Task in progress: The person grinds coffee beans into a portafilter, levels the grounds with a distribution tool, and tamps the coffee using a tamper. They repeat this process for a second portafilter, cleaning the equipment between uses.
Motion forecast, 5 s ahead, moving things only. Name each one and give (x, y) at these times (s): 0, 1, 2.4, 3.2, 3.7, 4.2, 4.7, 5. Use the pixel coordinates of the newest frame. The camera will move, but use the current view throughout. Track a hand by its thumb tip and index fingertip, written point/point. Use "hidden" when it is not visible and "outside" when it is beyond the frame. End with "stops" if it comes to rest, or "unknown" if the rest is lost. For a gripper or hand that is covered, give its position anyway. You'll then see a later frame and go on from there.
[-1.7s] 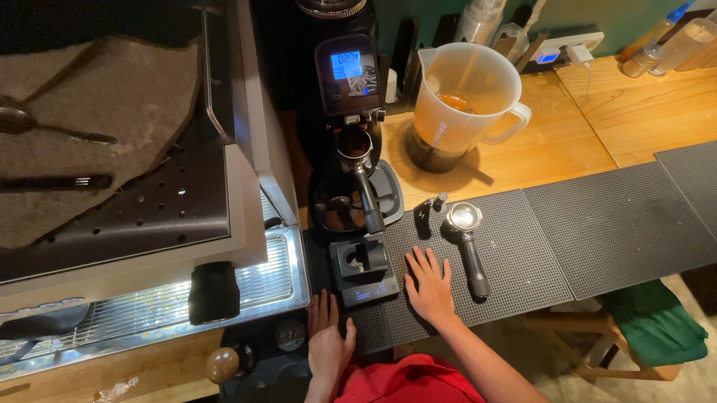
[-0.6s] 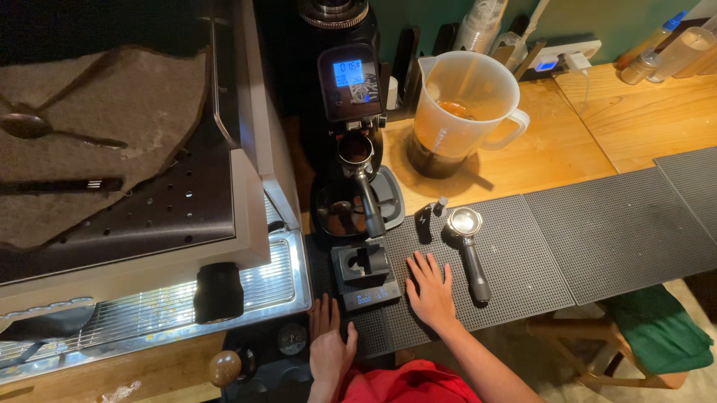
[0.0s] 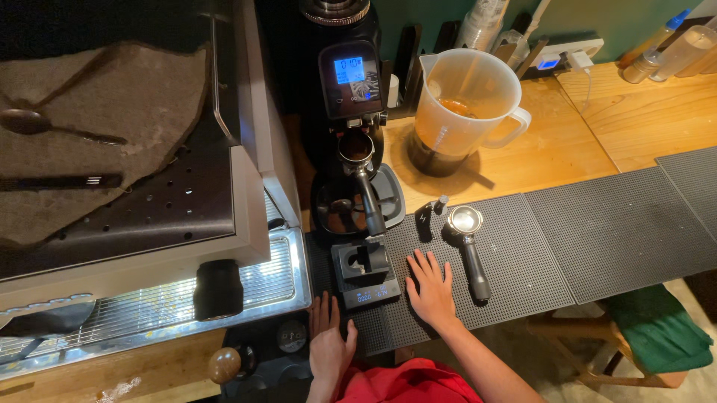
black-handled portafilter: (363, 179) (363, 179) (386, 253) (379, 257) stops
dosing ring: (355, 146) (355, 146) (360, 252) (354, 260) stops
left hand: (349, 321)/(334, 298) (351, 322)/(335, 298) (354, 323)/(337, 303) (357, 322)/(337, 302) (364, 324)/(337, 301) (359, 323)/(337, 302) stops
right hand: (408, 279)/(409, 257) (403, 233)/(403, 219) (396, 259)/(411, 264) (405, 283)/(408, 285) (411, 285)/(411, 277) (385, 194)/(382, 188) (381, 191)/(375, 195) (389, 187)/(382, 189)

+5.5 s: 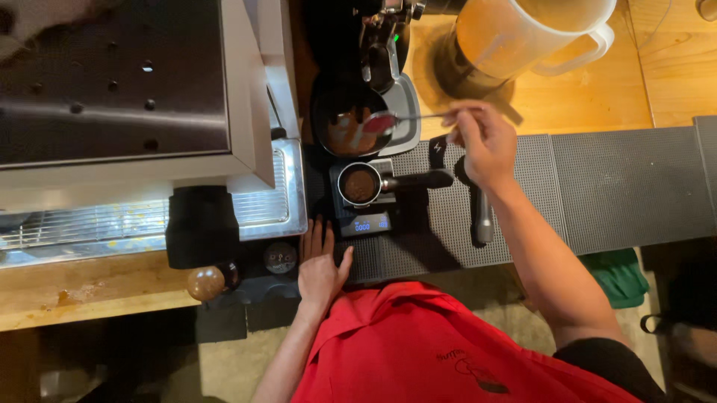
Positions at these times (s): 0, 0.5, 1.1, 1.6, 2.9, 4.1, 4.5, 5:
black-handled portafilter: (388, 184) (388, 184) (388, 184) (388, 184) (317, 310) (293, 318) stops
metal spoon: (409, 118) (381, 98) (375, 120) (405, 128) (364, 125) stops
dosing ring: (360, 184) (360, 184) (360, 184) (360, 184) (316, 270) (332, 249) stops
round black distribution tool: (280, 257) (280, 257) (280, 257) (280, 257) (280, 257) (288, 248) (263, 305) (272, 308)
left hand: (352, 247)/(330, 225) (352, 248)/(331, 224) (352, 248)/(331, 224) (351, 247)/(330, 224) (254, 314)/(254, 304) (296, 267)/(301, 232) (269, 319)/(270, 273) (274, 325)/(276, 285)
right hand: (462, 113)/(452, 105) (402, 91)/(394, 88) (410, 99)/(402, 100) (449, 115)/(439, 110) (324, 331)/(320, 351) (297, 338)/(298, 352) stops

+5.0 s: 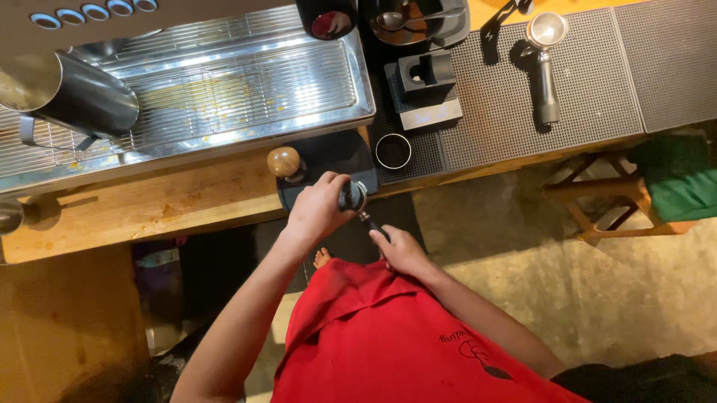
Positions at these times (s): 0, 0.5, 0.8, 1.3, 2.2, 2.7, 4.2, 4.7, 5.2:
black-handled portafilter: (365, 216) (366, 218) (366, 218) (363, 216) (356, 216) (357, 222) (357, 217) (370, 220) (151, 250)
round black distribution tool: (350, 195) (351, 195) (350, 193) (349, 184) (349, 168) (348, 160) stops
wooden-handled tamper: (286, 163) (286, 163) (286, 163) (286, 163) (321, 188) (339, 201) (289, 166) stops
left hand: (352, 216)/(348, 181) (362, 205)/(359, 178) (362, 207)/(350, 177) (362, 191)/(360, 158) (361, 237)/(371, 238) (358, 235)/(366, 249) (362, 233)/(374, 235) (387, 246)/(388, 243) (130, 253)/(50, 244)
right hand: (375, 232)/(376, 246) (374, 232)/(377, 245) (373, 232)/(376, 247) (368, 233)/(371, 247) (294, 189)/(255, 174) (347, 209)/(337, 196) (282, 183)/(282, 165) (386, 225)/(391, 244) (181, 254)/(194, 264)

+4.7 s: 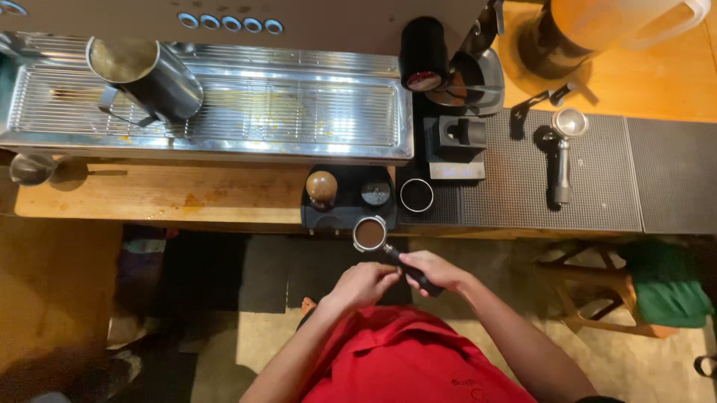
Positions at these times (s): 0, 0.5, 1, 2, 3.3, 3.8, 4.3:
black-handled portafilter: (387, 249) (182, 228) (23, 114) (24, 71) (39, 83) (39, 83) hidden
left hand: (398, 276)/(398, 275) (170, 225)/(97, 199) outside outside outside (243, 233)/(266, 216) (429, 294)/(443, 291)
right hand: (400, 257)/(401, 276) (211, 238)/(220, 251) (11, 167)/(27, 130) outside/(40, 63) (127, 125)/(161, 89) (332, 246)/(345, 236) (472, 363)/(481, 358)

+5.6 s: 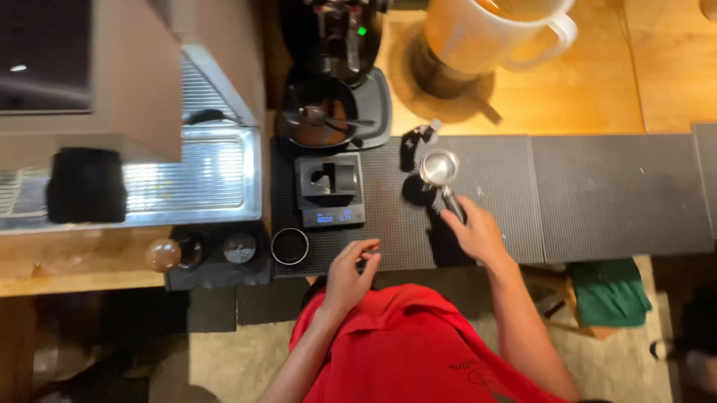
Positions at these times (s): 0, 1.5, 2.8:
black-handled portafilter: (447, 191) (345, 173) (342, 172)
dosing ring: (290, 246) (290, 246) (310, 171)
left hand: (380, 258)/(379, 243) (321, 245)/(278, 201) (324, 250)/(295, 213)
right hand: (442, 212)/(454, 203) (356, 235)/(371, 197) (341, 159)/(351, 143)

